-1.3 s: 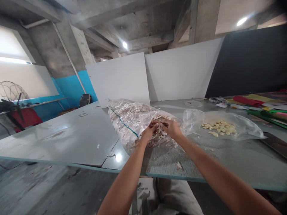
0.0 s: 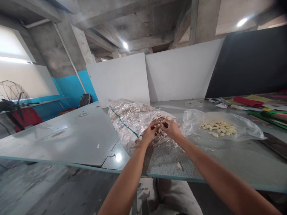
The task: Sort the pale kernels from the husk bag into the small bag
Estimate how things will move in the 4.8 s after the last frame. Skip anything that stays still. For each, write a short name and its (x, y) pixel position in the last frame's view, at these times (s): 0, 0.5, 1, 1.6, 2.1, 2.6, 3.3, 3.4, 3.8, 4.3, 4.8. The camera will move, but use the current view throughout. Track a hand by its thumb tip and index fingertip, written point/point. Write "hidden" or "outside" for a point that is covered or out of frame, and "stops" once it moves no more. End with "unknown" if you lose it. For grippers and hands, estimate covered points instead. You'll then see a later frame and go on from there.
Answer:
pale garlic clove: (159, 125) (157, 123) (158, 123) (158, 124) (160, 126) (159, 126) (157, 125) (157, 125) (164, 126) (220, 123) hidden
right hand: (162, 125)/(162, 127) (163, 125)/(163, 127) (161, 123)/(160, 125) (161, 124)/(159, 125) (161, 126)/(159, 126) (162, 126)/(160, 127) (165, 121)/(164, 124) (164, 122)/(162, 121) (165, 128)/(165, 130) (219, 129)/(218, 130) (175, 130)/(173, 129)

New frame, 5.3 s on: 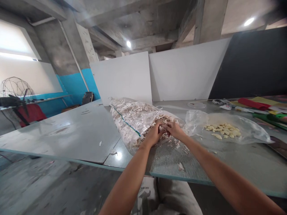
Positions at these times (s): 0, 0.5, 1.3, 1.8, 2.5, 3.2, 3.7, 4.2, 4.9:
left hand: (165, 131)/(164, 125) (163, 130)/(161, 125) (161, 125)/(161, 122) (160, 125)/(163, 125) (161, 125)/(163, 124) (162, 124)/(163, 125) (158, 122)/(161, 124) unknown

